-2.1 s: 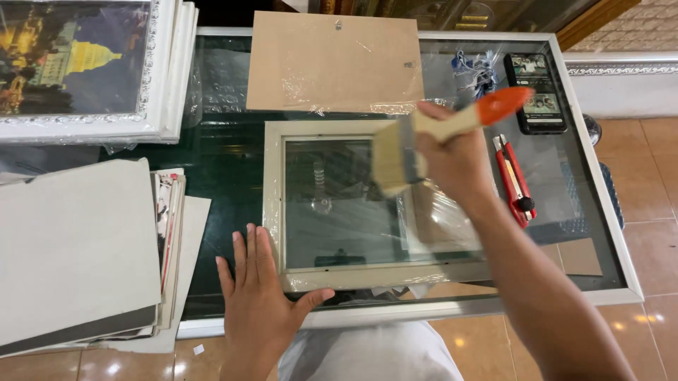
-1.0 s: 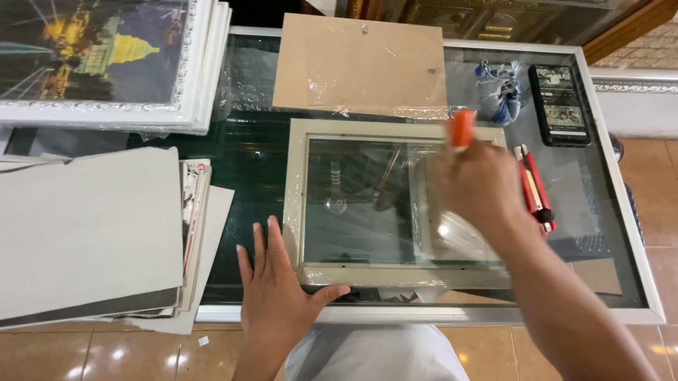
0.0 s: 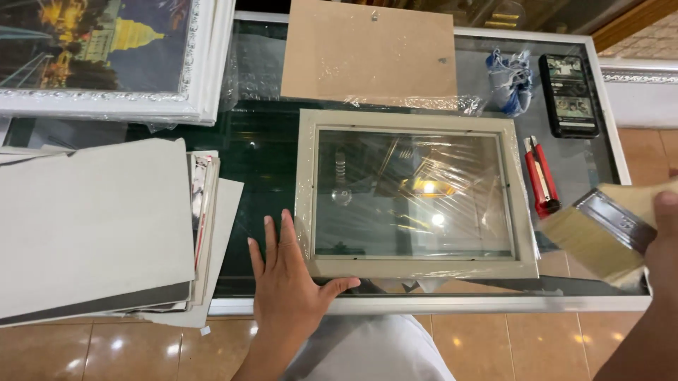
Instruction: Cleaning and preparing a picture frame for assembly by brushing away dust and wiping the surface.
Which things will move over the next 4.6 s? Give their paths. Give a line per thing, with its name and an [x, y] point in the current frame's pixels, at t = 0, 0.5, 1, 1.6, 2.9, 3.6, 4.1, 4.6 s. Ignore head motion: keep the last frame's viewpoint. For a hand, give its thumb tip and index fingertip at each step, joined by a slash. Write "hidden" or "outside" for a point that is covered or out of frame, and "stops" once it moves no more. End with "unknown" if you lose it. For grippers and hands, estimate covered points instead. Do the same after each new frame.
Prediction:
wide paintbrush with orange-tipped handle: [630, 220] [611, 215] [621, 210] stops
blue-grey denim rag: [510, 80] [510, 80] [510, 80] [500, 61] [376, 133] [328, 246] [410, 185] [385, 186]
left hand: [359, 281]/[284, 215] [327, 220]/[286, 177] [333, 123]/[326, 109] [316, 113]/[305, 95] [309, 106]/[306, 104] [305, 105]/[301, 103] [398, 154]/[409, 131] [365, 155]/[374, 161]
right hand: [651, 203]/[652, 199] [614, 184]/[615, 179] [473, 138]/[465, 119] [482, 73]/[518, 44] [379, 143]/[389, 134] [348, 255]/[328, 238] [426, 158]/[412, 151] [421, 166]/[441, 144]

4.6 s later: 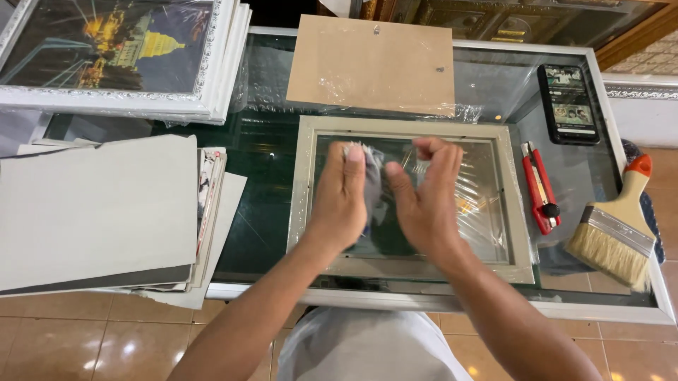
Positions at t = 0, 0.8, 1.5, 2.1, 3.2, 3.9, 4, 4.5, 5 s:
blue-grey denim rag: [369, 180] [340, 149] [406, 177] hidden [438, 157] [344, 194] [343, 198] [357, 172] [369, 148]
cream picture frame with glass: [409, 198] [404, 203] [396, 204] [395, 203] [396, 198] [401, 196] [400, 197] [394, 194] [401, 199]
left hand: [351, 152]/[362, 160] [331, 145]/[322, 132] [395, 145]/[390, 131] [492, 156]/[487, 137] [449, 176]/[446, 156] [345, 180]/[331, 172] [339, 187]/[325, 180] [460, 198]/[456, 183] [374, 149]/[358, 140]
right hand: [404, 164]/[423, 143] [497, 139]/[503, 123] [497, 138]/[507, 128] [500, 147]/[506, 126] [502, 146]/[509, 127] [500, 155]/[517, 127] [498, 156]/[514, 127] [506, 154]/[510, 126] [500, 143]/[515, 128]

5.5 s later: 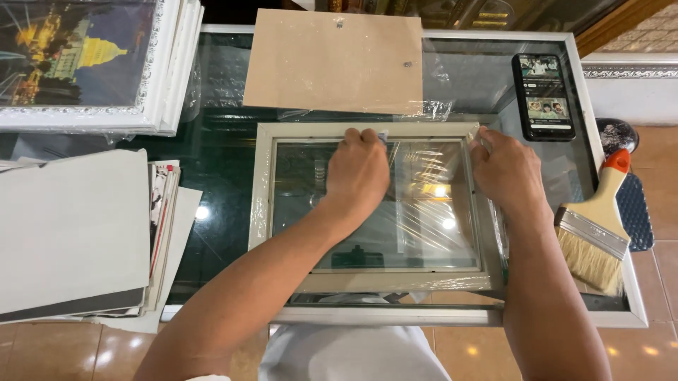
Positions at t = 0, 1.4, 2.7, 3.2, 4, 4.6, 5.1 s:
blue-grey denim rag: [379, 140] [426, 198] [283, 152] [269, 263] [283, 195] [326, 255] [280, 185]
left hand: [378, 149]/[366, 146] [410, 170]/[416, 164] [265, 148]/[262, 126] [268, 146]/[264, 127] [304, 304]/[253, 209] [306, 304]/[247, 207] [307, 306]/[250, 212]
right hand: [475, 144]/[484, 130] [464, 184]/[443, 138] [295, 165]/[292, 149] [294, 275]/[273, 248] [302, 211]/[309, 192] [351, 260]/[332, 246] [298, 199]/[280, 178]

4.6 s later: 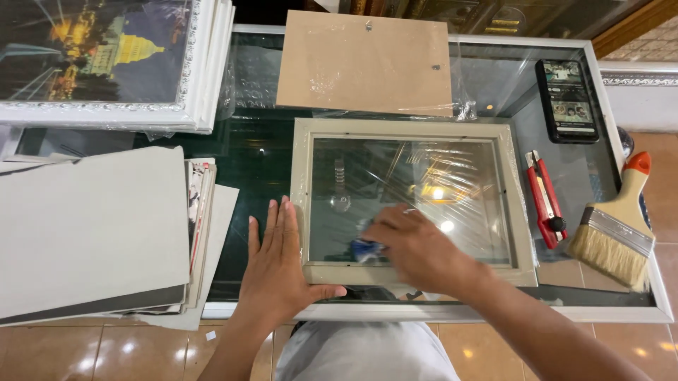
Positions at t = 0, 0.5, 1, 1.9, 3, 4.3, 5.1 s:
blue-grey denim rag: [367, 248] [320, 178] [352, 254] [333, 136] [499, 138] [392, 238] [430, 245]
left hand: [347, 296]/[286, 200] [349, 299]/[289, 205] [338, 299]/[304, 210] [335, 143]/[316, 130] [489, 156]/[489, 144] [386, 249]/[395, 234] [409, 230]/[364, 190]
right hand: [391, 252]/[373, 238] [337, 192]/[320, 170] [349, 258]/[346, 224] [502, 140]/[515, 131] [509, 144]/[511, 128] [502, 141]/[512, 133] [457, 254]/[434, 210]

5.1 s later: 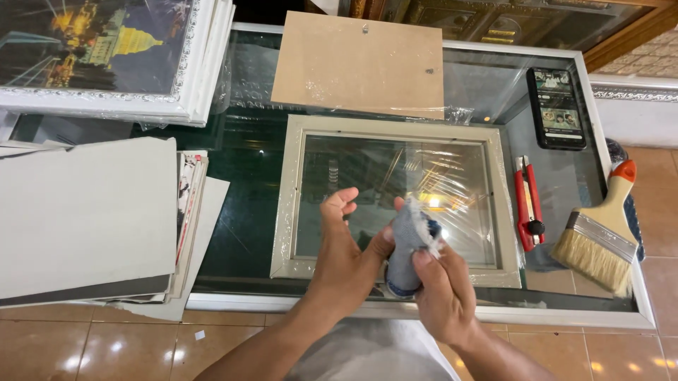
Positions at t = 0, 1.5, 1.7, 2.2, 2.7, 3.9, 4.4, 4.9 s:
blue-grey denim rag: [410, 246] [386, 147] [316, 139] [298, 245] [326, 196] [395, 158] [418, 186] [425, 253]
left hand: [391, 230]/[350, 191] [348, 325]/[340, 279] [349, 323]/[336, 272] [326, 281]/[269, 221] [340, 282]/[269, 218] [348, 288]/[276, 214] [347, 290]/[277, 215] [341, 286]/[272, 213]
right hand: [434, 255]/[416, 212] [390, 161]/[400, 144] [328, 155]/[328, 135] [319, 254]/[299, 233] [345, 211]/[328, 189] [408, 180]/[393, 162] [436, 206]/[419, 186] [452, 261]/[430, 238]

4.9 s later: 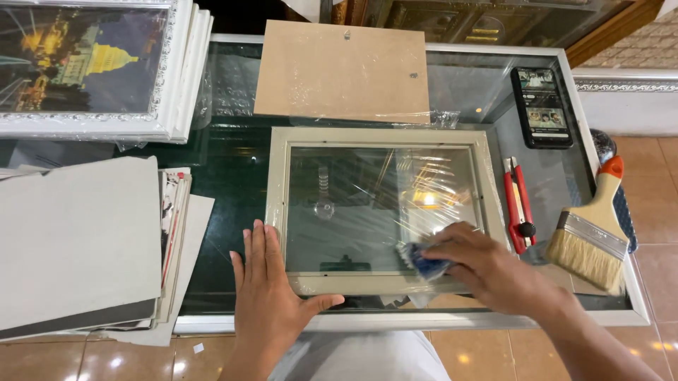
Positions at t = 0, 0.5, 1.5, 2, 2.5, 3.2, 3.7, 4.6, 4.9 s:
blue-grey denim rag: [425, 260] [310, 242] [463, 160] [294, 166] [325, 253] [301, 170] [364, 144] [492, 204] [475, 258]
left hand: [341, 300]/[265, 227] [335, 300]/[264, 228] [324, 311]/[267, 223] [324, 310]/[269, 222] [304, 281]/[277, 215] [305, 163]/[293, 144] [371, 158]/[360, 146] [470, 208]/[475, 205] [457, 259]/[469, 250]
right hand: [452, 267]/[428, 244] [339, 253]/[315, 238] [454, 170]/[462, 156] [312, 179]/[299, 161] [324, 251]/[322, 230] [477, 143]/[487, 130] [480, 142]/[488, 150] [479, 141]/[488, 143] [477, 148]/[489, 142]

